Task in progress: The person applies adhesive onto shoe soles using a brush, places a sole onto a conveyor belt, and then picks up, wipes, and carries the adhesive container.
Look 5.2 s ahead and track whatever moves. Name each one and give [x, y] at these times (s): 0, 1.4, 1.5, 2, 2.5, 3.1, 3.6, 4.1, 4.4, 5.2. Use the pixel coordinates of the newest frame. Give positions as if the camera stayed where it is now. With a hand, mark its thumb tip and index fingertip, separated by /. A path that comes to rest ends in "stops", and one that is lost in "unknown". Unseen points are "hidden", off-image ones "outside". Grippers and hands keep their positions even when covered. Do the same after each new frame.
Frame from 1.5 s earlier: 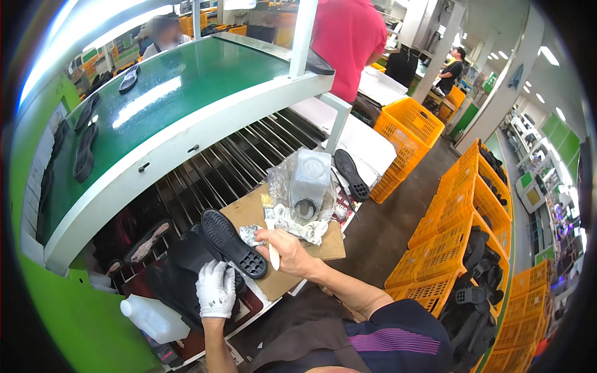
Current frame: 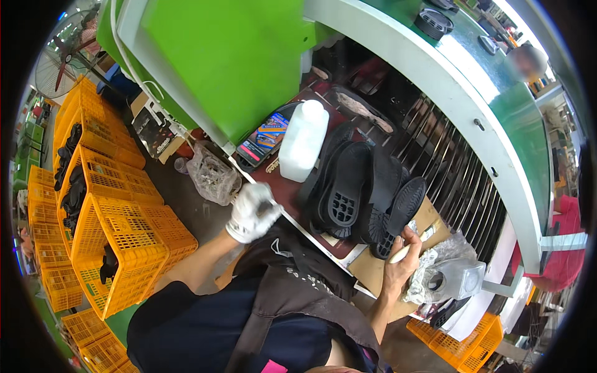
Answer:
small wooden-handled brush: [410, 247] [409, 244] [416, 251] [444, 303] [453, 300] [485, 283] stops
left hand: [281, 209]/[269, 194] [261, 161]/[236, 136] [255, 156]/[230, 134] stops
right hand: [400, 239]/[408, 231] [397, 242]/[408, 230] [407, 253]/[421, 241] [446, 296]/[442, 297] [456, 296]/[453, 294] [455, 288]/[479, 282] stops

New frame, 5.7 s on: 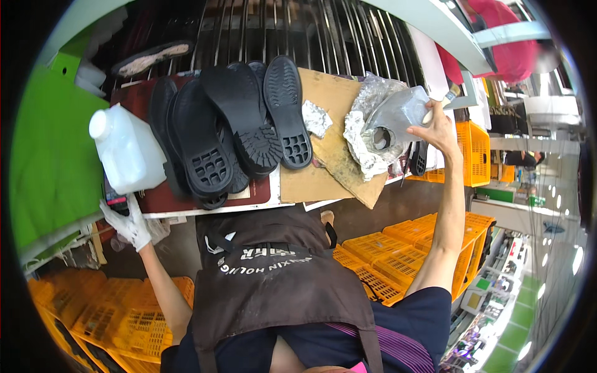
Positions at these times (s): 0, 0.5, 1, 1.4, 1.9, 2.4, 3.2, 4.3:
small wooden-handled brush: [440, 105] [448, 122] [402, 161] [391, 154] [386, 146] [394, 147] [386, 153] [390, 142]
right hand: [411, 129]/[428, 103] [428, 125]/[446, 104] [402, 166]/[403, 159] [388, 156]/[387, 148] [386, 148]/[385, 137] [391, 146]/[391, 140] [384, 155]/[383, 146] [385, 139]/[390, 139]

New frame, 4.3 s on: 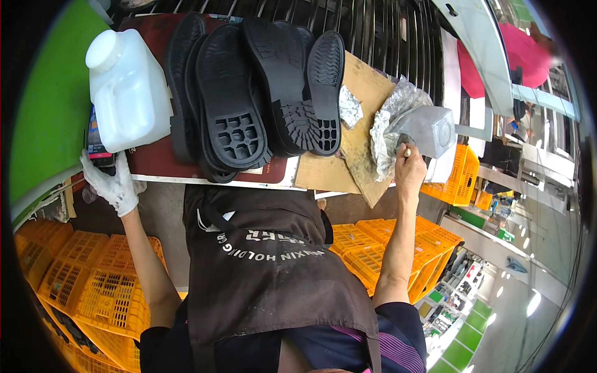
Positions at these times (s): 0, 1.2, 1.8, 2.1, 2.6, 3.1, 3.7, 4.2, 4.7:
right hand: [404, 146]/[407, 147] [395, 158]/[399, 151] [403, 151]/[407, 148] [397, 155]/[402, 153] [396, 157]/[400, 148] [388, 160]/[391, 153] [390, 160]/[400, 146] [393, 155]/[403, 140] [405, 168]/[409, 153]

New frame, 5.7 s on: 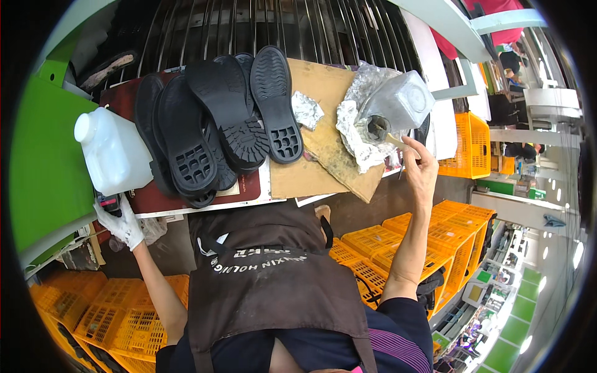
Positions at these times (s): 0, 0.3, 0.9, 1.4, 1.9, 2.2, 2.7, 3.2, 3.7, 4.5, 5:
small wooden-handled brush: [399, 144] [393, 137] [404, 144] [389, 161] [393, 145] [387, 137] [389, 140] [378, 147] [377, 162] [394, 165] [405, 154]
right hand: [406, 147]/[405, 139] [402, 136]/[399, 133] [400, 143]/[402, 138] [384, 162]/[384, 154] [390, 153]/[392, 146] [385, 138]/[387, 132] [389, 143]/[390, 136] [379, 160]/[375, 146] [376, 166]/[375, 155] [389, 166]/[387, 159] [402, 148]/[400, 148]

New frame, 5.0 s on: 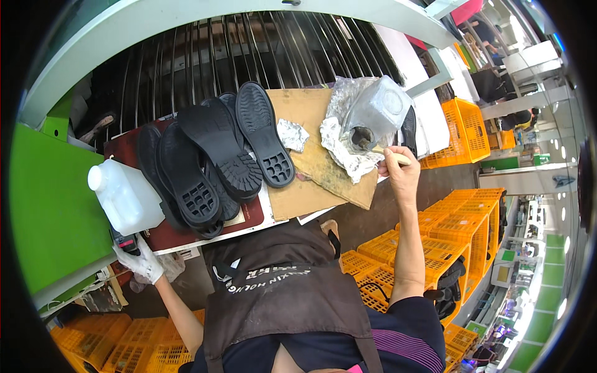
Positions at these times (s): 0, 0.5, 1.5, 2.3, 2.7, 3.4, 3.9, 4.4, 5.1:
small wooden-handled brush: [390, 155] [392, 161] [297, 118] [297, 118] [297, 118] [297, 118] [297, 118] [297, 118] [314, 105]
translucent adhesive container with round well: [379, 112] [379, 112] [379, 112] [379, 117] [396, 101] [204, 156] [171, 280] [177, 180] [177, 120]
left hand: [135, 234]/[111, 241] [136, 234]/[112, 240] [138, 238]/[113, 242] [346, 174]/[340, 147] [344, 167]/[331, 134] [275, 191]/[237, 145] [122, 267]/[149, 218] [118, 226]/[165, 159] [113, 161]/[168, 101]
right hand: [387, 150]/[386, 150] [388, 152]/[385, 157] [353, 121]/[357, 75] [387, 120]/[396, 77] [407, 105]/[417, 55] [190, 201]/outside [161, 326]/[72, 138] [252, 68]/[250, 46] [315, 105]/[313, 99]

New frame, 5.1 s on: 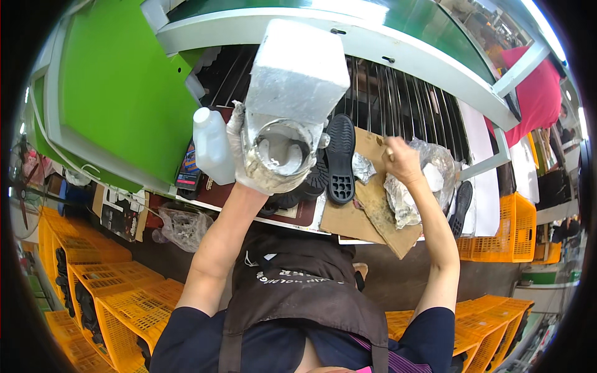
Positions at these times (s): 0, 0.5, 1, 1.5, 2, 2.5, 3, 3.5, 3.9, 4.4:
small wooden-handled brush: [387, 149] [385, 192] [319, 177] [326, 177] [316, 180] [339, 185] [318, 197] [322, 196] [333, 196] [333, 193]
translucent adhesive container with round well: [291, 104] [303, 109] [302, 117] [310, 121] [313, 123] [303, 121] [297, 124] stops
left hand: [234, 105]/[287, 92] [251, 109]/[316, 108] [249, 120]/[302, 111] [246, 124]/[289, 109] [252, 125]/[297, 109] [247, 128]/[311, 113] [246, 132]/[285, 120] [244, 126]/[305, 119] [240, 131]/[287, 125] [246, 142]/[279, 124]
right hand: [388, 150]/[388, 144] [399, 202]/[407, 188] [313, 181]/[326, 170] [322, 180]/[322, 171] [312, 180]/[319, 165] [346, 188]/[346, 181] [309, 189]/[317, 187] [313, 192]/[322, 189] [324, 192]/[332, 188] [331, 207]/[334, 193]

